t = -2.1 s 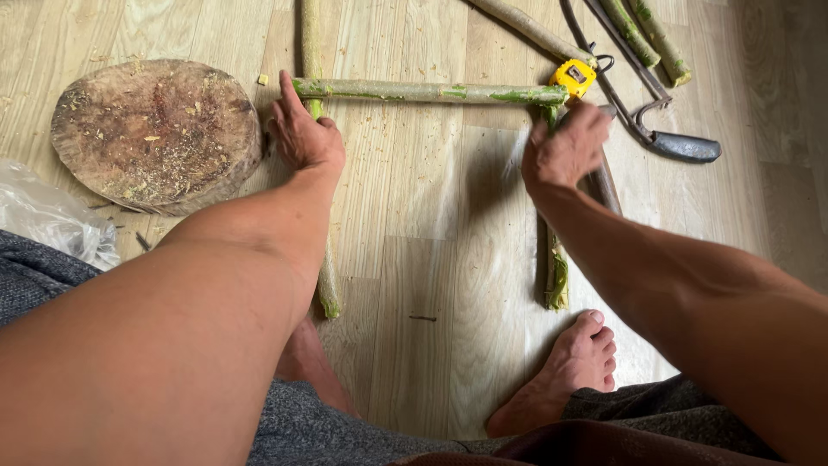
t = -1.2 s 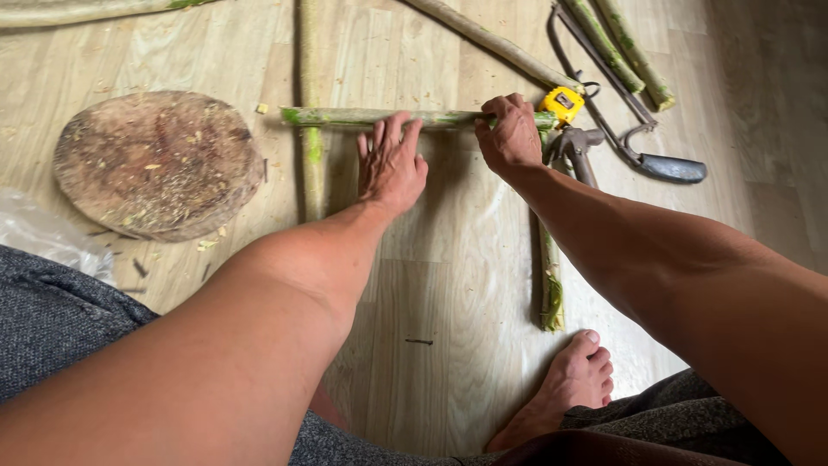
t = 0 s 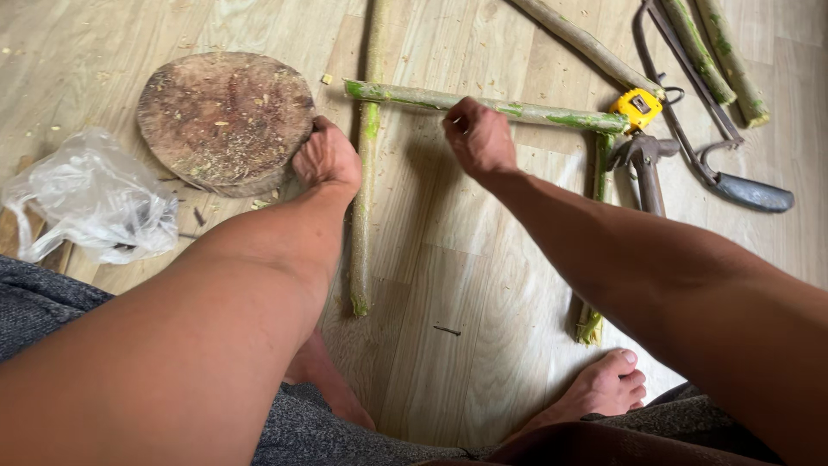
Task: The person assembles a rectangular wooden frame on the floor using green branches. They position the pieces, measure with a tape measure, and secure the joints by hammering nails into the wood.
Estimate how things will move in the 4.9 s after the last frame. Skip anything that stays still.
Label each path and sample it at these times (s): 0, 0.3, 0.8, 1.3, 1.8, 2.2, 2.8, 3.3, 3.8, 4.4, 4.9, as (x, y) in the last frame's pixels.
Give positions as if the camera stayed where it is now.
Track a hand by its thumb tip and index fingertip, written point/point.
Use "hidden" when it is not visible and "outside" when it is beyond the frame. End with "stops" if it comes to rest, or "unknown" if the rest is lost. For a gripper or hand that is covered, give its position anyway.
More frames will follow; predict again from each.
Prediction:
claw hammer: (647, 175) (647, 175) (647, 175) (647, 175) (654, 160) (655, 140) (601, 132) (585, 123) (513, 109) (512, 111) (491, 92)
L-shaped joined green branches: (489, 107) (489, 107) (489, 107) (489, 107) (489, 107) (494, 91) (492, 83) (499, 89) (502, 90) stops
left hand: (334, 138)/(322, 130) (341, 143)/(334, 137) (351, 126)/(341, 115) (437, 112)/(438, 116) (383, 60)/(372, 61) (376, 62)/(370, 67) (382, 78)/(376, 76) (382, 75)/(377, 76) (377, 72)/(372, 74) (379, 67)/(378, 70) (386, 82)/(384, 80)
right hand: (453, 121)/(447, 122) (468, 132)/(464, 133) (484, 125)/(485, 123) (555, 122)/(557, 132) (630, 178)/(657, 161) (638, 154)/(648, 160) (586, 133)/(587, 138) (567, 125)/(571, 129) (495, 121)/(513, 110) (496, 123)/(514, 114) (474, 93)/(493, 100)

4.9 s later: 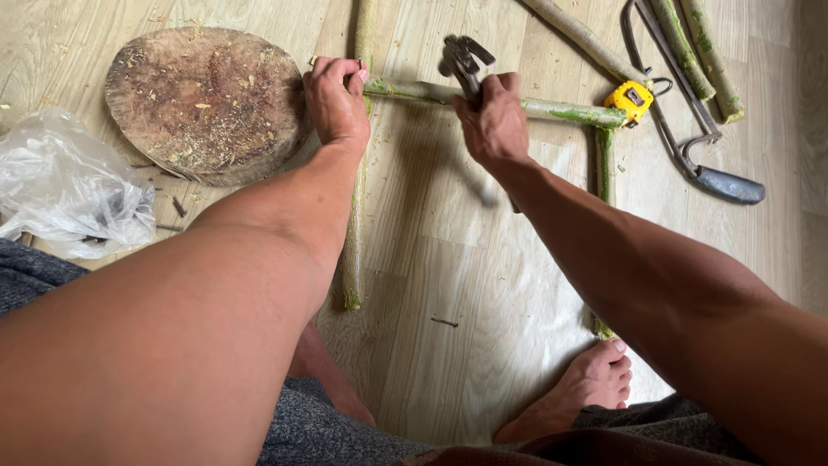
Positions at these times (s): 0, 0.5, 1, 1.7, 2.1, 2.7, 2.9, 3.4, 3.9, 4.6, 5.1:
claw hammer: (475, 97) (418, 64) (426, 72) (434, 68) (433, 54) (453, 15) (422, 65) (424, 63) (428, 74) (479, 31) (444, 81)
L-shaped joined green branches: (481, 101) (492, 108) (501, 115) (500, 117) (505, 104) (506, 112) (510, 108) (513, 109) (508, 128) (511, 118) (501, 112)
small dark nail: hidden hidden hidden (359, 82) (353, 59) stops
left hand: (364, 79)/(362, 77) (367, 83)/(368, 78) (376, 83)/(377, 78) (378, 93)/(376, 80) (359, 79)/(363, 64) (352, 66)/(359, 81) (353, 67)/(357, 81) (353, 76)/(358, 88) (355, 73)/(359, 87) (355, 77)/(360, 87) (347, 76)/(358, 79)
right hand: (456, 93)/(476, 100) (387, 41)/(420, 69) (404, 49)/(428, 64) (415, 43)/(437, 73) (409, 32)/(429, 64) outside/(432, 35) (399, 62)/(424, 82) (400, 59)/(426, 56) (406, 57)/(423, 78) (444, 42)/(441, 83) (425, 76)/(433, 85)

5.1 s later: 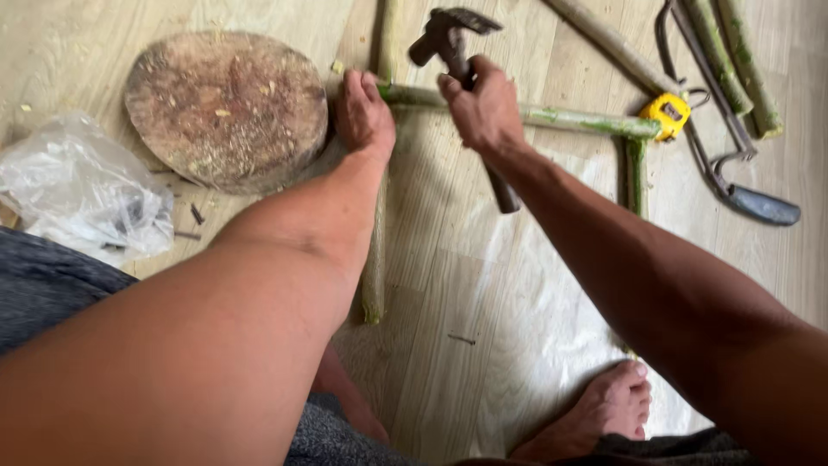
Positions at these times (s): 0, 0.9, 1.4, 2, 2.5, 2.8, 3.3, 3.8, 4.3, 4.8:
claw hammer: (466, 84) (492, 57) (458, 38) (477, 29) (419, 56) (433, 51) (575, 97) (644, 137) (643, 153) (643, 153)
L-shaped joined green branches: (520, 113) (498, 98) (506, 96) (513, 104) (513, 110) (506, 101) (509, 104) (522, 108) (522, 108) (508, 69)
long straight green branch: (387, 122) (387, 122) (387, 122) (387, 122) (387, 122) (387, 122) (387, 122) (387, 122) (440, 130) (442, 104)
left hand: (365, 76)/(376, 79) (453, 102)/(445, 74) (457, 100)/(449, 77) (460, 98)/(450, 80) (460, 96)/(449, 82) (459, 94)/(448, 83) (466, 114)/(459, 69) (453, 148)/(457, 85) (397, 159)/(377, 108) (395, 129)/(379, 77)
right hand: (445, 77)/(453, 86) (450, 46)/(456, 60) (434, 8)/(429, 29) outside/(444, 34) (390, 38)/(415, 63) (401, 38)/(422, 66) (512, 82)/(526, 96) (550, 140)/(577, 125) (621, 172)/(650, 171) (614, 125)/(627, 124)

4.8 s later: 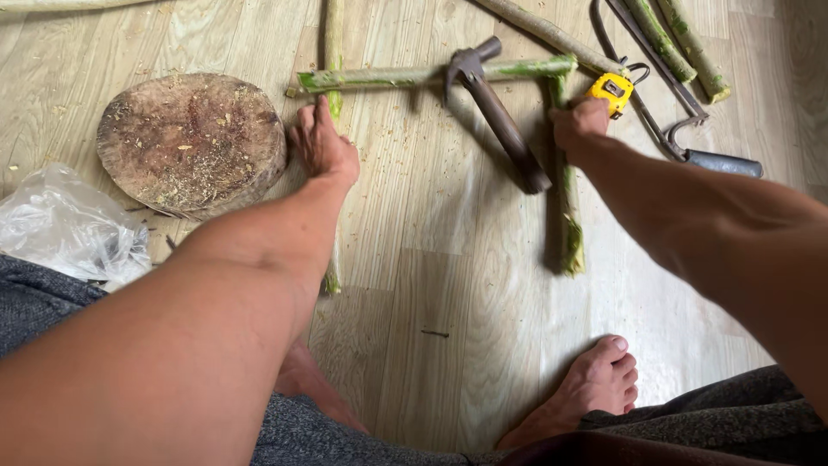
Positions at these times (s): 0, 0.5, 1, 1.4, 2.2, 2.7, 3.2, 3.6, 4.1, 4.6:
claw hammer: (492, 107) (492, 107) (459, 73) (461, 79) (487, 79) (448, 115) (424, 135) stops
L-shaped joined green branches: (437, 75) (414, 53) (410, 55) (410, 55) (413, 46) (412, 48) (412, 48) (412, 48) (421, 50) (431, 52)
long straight green branch: (334, 106) (332, 88) (332, 90) (326, 87) (326, 78) stops
left hand: (342, 144)/(318, 97) (344, 142)/(316, 96) (346, 146)/(321, 104) (341, 141)/(312, 98) (339, 146)/(313, 111) (340, 140)/(314, 110) (341, 143)/(312, 108) (342, 135)/(306, 100) (332, 128)/(305, 94) (330, 124)/(289, 72)
right hand: (551, 114)/(564, 112) (527, 102)/(522, 78) (483, 131)/(505, 119) (485, 132)/(511, 123) (509, 122)/(542, 113) (472, 156)/(502, 147) (535, 128)/(552, 115) (520, 109)/(547, 83) (441, 57)/(427, 36) (457, 59)/(440, 56)

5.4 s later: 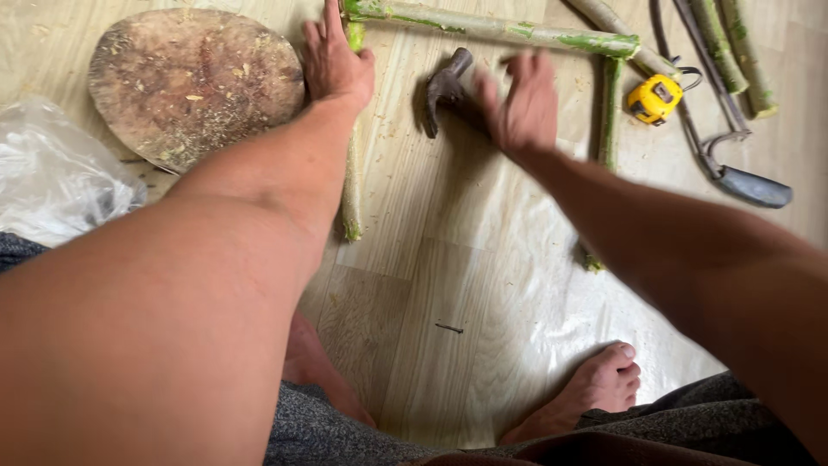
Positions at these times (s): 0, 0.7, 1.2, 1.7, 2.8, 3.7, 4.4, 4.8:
claw hammer: (468, 109) (441, 36) (435, 37) (483, 104) (426, 19) (431, 3) (413, 40) (476, 116)
long straight green branch: (354, 39) (355, 46) (358, 50) (361, 40) (367, 41) (358, 46) (371, 64) (367, 63)
left hand: (364, 60)/outside (335, 4)/(339, 8) (336, 4)/(335, 6) (356, 77)/(343, 1) (361, 86)/(350, 8) (356, 94)/(347, 16) (363, 99)/(350, 31) (357, 105)/(344, 31)
right hand: (485, 72)/(509, 66) outside/(431, 20) outside/(422, 19) (466, 99)/(483, 108) outside/(418, 12) outside/(429, 8) (394, 33)/(419, 57) (463, 127)/(488, 128)

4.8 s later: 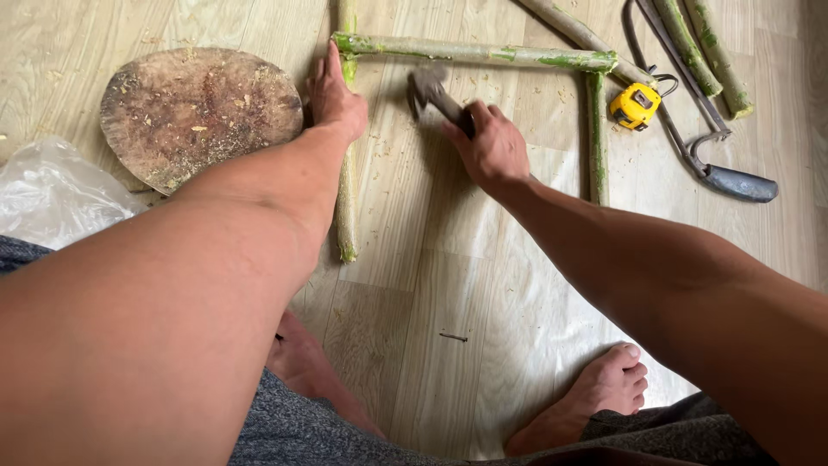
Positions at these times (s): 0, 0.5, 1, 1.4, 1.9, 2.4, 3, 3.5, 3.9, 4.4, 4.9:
claw hammer: (455, 113) (483, 130) stops
L-shaped joined green branches: (475, 53) (475, 53) (482, 50) (476, 44) (469, 45) (462, 30) stops
long straight green branch: (348, 69) (349, 70) (350, 69) (347, 64) (341, 63) (341, 63) (338, 46) stops
yellow tape measure: (635, 106) (635, 106) (635, 106) (635, 106) (635, 106) (635, 106) (648, 69) (686, 83) (715, 94) (750, 107) (750, 107)
hacksaw with dark handle: (691, 124) (691, 124) (691, 124) (691, 124) (691, 124) (691, 124) (691, 124) (727, 95) (790, 95) stops
long pale curved branch: (580, 35) (580, 35) (580, 35) (580, 35) (580, 35) (580, 35) (580, 35) (580, 35) (580, 35) (634, 30) (653, 32)
left hand: (342, 110)/(324, 41) (373, 142)/(360, 85) (367, 140)/(374, 94) (354, 135)/(346, 73) (350, 125)/(338, 70) (371, 125)/(342, 70) (516, 118)/(510, 83) (517, 127)/(508, 97) stops
right hand: (443, 123)/(467, 124) (540, 102)/(555, 87) (603, 135)/(594, 105) (601, 128)/(597, 96) (600, 136)/(596, 102) (589, 123)/(604, 110) (611, 104)/(611, 86) (654, 69)/(661, 43) (653, 76)/(658, 55) (624, 57)/(637, 50) (659, 48)/(656, 71)

